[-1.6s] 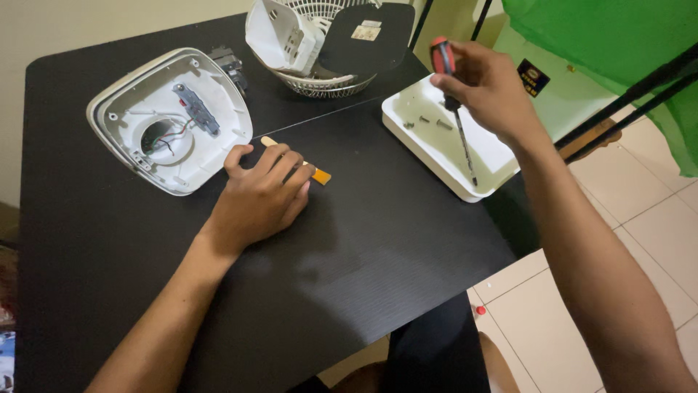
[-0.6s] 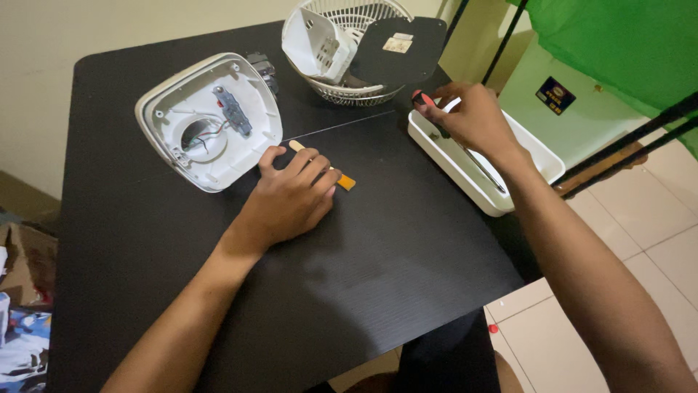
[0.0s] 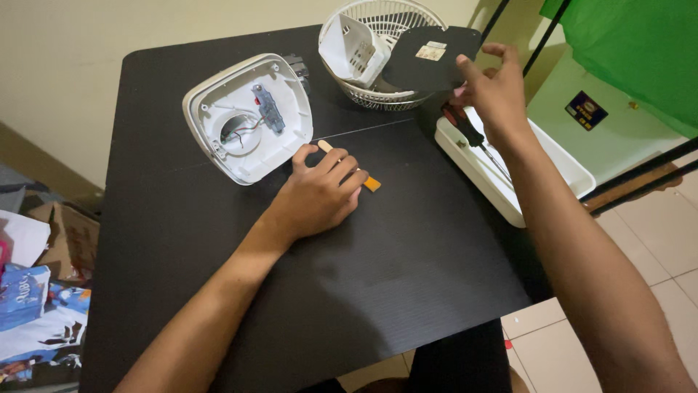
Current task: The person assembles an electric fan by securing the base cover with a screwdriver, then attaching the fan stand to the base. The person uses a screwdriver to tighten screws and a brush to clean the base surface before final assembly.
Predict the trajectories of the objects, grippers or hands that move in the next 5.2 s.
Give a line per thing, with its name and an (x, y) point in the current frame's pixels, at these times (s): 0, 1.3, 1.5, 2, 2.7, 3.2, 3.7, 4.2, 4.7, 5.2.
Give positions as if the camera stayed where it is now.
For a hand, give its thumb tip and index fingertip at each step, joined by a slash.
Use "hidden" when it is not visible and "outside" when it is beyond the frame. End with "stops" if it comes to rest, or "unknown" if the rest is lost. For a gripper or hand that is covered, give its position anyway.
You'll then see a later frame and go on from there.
black base cover with label: (431, 58) (343, 87) (314, 91) (292, 88) (279, 101) (307, 97) (331, 92) (323, 115) (330, 142) (314, 142)
white fan base: (249, 118) (249, 118) (249, 118) (249, 118) (249, 118) (236, 121) (234, 122) (222, 121) stops
small wooden-handled brush: (352, 168) (352, 168) (352, 168) (352, 168) (352, 168) (352, 168) (352, 168) (352, 168) (342, 162) (332, 156)
left hand: (358, 192)/(359, 179) (317, 153)/(297, 127) (279, 136)/(270, 123) (247, 128)/(237, 118) (183, 130)/(165, 92) (167, 126)/(170, 96) (188, 125)/(160, 93) (239, 143)/(196, 101) (318, 200)/(329, 141) (344, 208)/(303, 117)
right hand: (461, 58)/(485, 45) (368, 141)/(380, 125) (321, 131)/(342, 131) (305, 121)/(312, 121) (314, 131)/(325, 112) (338, 124)/(358, 96) (367, 102)/(395, 78) (365, 97)/(376, 78) (341, 111)/(348, 72) (331, 124)/(312, 93)

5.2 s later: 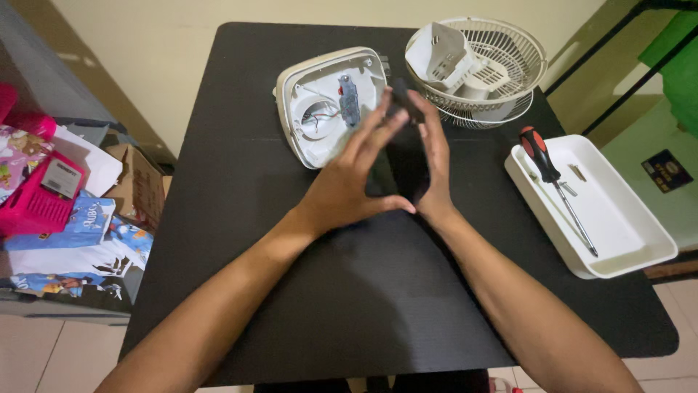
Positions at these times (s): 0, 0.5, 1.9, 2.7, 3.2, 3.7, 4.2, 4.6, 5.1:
black base cover with label: (404, 142) (379, 151) (375, 153) (250, 86) (263, 88) (264, 87) (273, 90) (335, 123) (388, 106)
small wooden-handled brush: (400, 155) (399, 150) (426, 113) (389, 124) (379, 139) (380, 133) (379, 138) (439, 114) (446, 131)
left hand: (412, 213)/(401, 115) (403, 199)/(379, 121) (389, 207)/(358, 123) (289, 143)/(256, 83) (297, 149)/(271, 96) (300, 145)/(263, 92) (309, 151)/(276, 92) (368, 188)/(318, 95) (313, 112)/(256, 64)
right hand: (422, 127)/(407, 93) (396, 127)/(404, 118) (447, 98)/(447, 90) (392, 135)/(380, 122) (382, 143)/(371, 137) (380, 139)/(374, 135) (376, 142)/(368, 140) (442, 107)/(420, 123) (436, 104)/(429, 93)

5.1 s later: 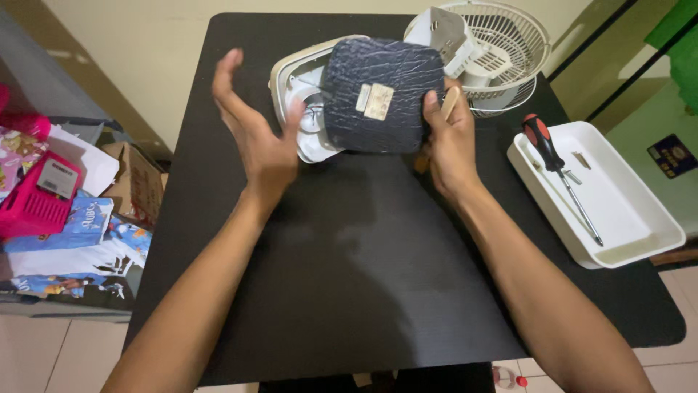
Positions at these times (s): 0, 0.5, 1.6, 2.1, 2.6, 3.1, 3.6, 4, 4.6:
black base cover with label: (382, 96) (366, 113) (348, 119) (346, 121) (343, 122) (342, 125) (342, 123) (344, 123) (348, 123)
white fan base: (318, 98) (324, 102) (345, 114) (345, 115) (342, 116) (342, 119) (341, 118) (345, 118) (348, 120)
small wooden-handled brush: (441, 120) (434, 116) (404, 131) (399, 136) (414, 126) (422, 120) (424, 101) (409, 128) (407, 142)
left hand: (302, 105)/(240, 56) (285, 95)/(294, 84) (280, 102)/(311, 98) (304, 109)/(310, 93) (306, 108)/(306, 91) (317, 105)/(309, 93) (317, 105)/(308, 92) (341, 143)/(316, 93) (344, 166)/(313, 89)
right hand: (431, 92)/(423, 81) (408, 101)/(406, 80) (388, 114)/(417, 99) (383, 119)/(416, 112) (386, 119)/(385, 103) (389, 116)/(396, 126) (383, 93)/(382, 95) (378, 139)/(379, 113) (378, 167)/(382, 107)

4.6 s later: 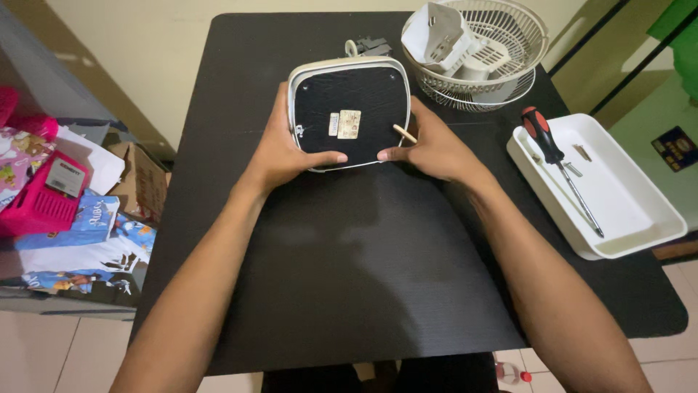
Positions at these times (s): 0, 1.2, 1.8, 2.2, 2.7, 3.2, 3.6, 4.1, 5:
red and black screwdriver: (558, 164) (558, 164) (562, 165) (642, 82) (633, 82) (630, 78) (658, 60) (532, 73) (490, 85)
small wooden-handled brush: (408, 135) (455, 150) (466, 160) stops
small dark screw: hidden hidden hidden (551, 152) (551, 152) (553, 154) (556, 117) (418, 128) (392, 132)
left hand: (345, 159)/(314, 83) (321, 111)/(303, 91) (310, 108)/(291, 85) (303, 106)/(288, 86) (308, 106)/(293, 89) (310, 107)/(295, 85) (319, 107)/(280, 74) (390, 137)/(376, 96) (383, 143)/(386, 131)
right hand: (379, 160)/(383, 101) (446, 159)/(458, 143) (531, 138)/(545, 137) (637, 44)/(649, 37) (627, 49)/(643, 40) (626, 44)/(645, 33) (681, 20)/outside (581, 48)/(610, 11) (537, 64)/(539, 47)

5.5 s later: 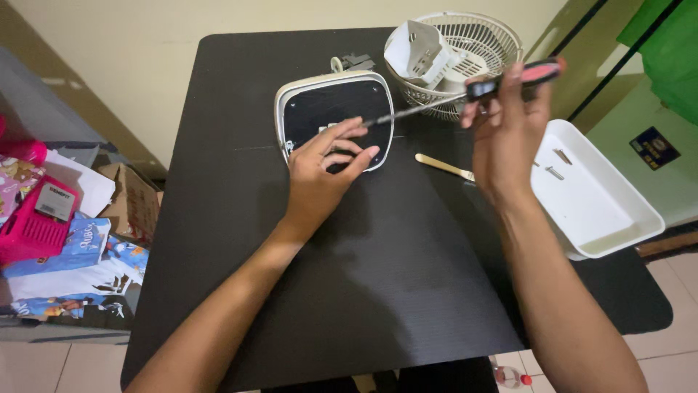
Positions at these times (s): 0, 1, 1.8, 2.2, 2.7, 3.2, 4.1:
red and black screwdriver: (469, 93) (466, 105) (460, 93) (461, 90) (460, 84) (447, 97) (444, 96)
small dark screw: (368, 123) (380, 89) (375, 87) (369, 82) stops
left hand: (369, 151)/(360, 122) (334, 127)/(275, 86) stops
right hand: (522, 69)/(517, 66) (488, 115)/(540, 96) (506, 98)/(552, 72) (523, 83)/(547, 68) (520, 79)/(534, 69) (489, 99)/(512, 97) (479, 102)/(503, 100)

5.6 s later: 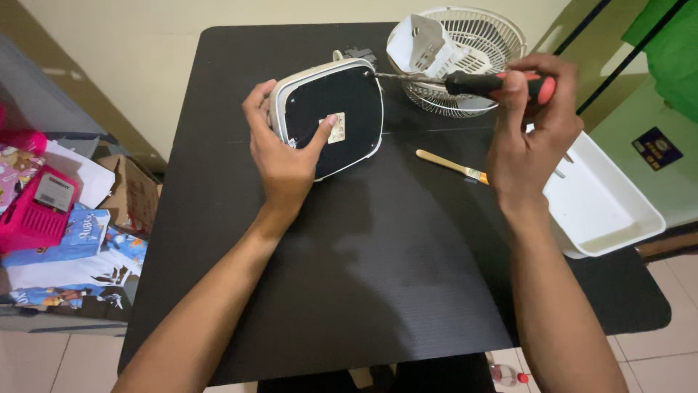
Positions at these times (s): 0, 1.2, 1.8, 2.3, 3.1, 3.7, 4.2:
right hand: (518, 79)/(521, 65) (520, 79)/(513, 72) (509, 80)/(547, 50) (507, 75)/(517, 67) (505, 82)/(548, 54) (471, 81)/(504, 64) (449, 92)/(481, 77)

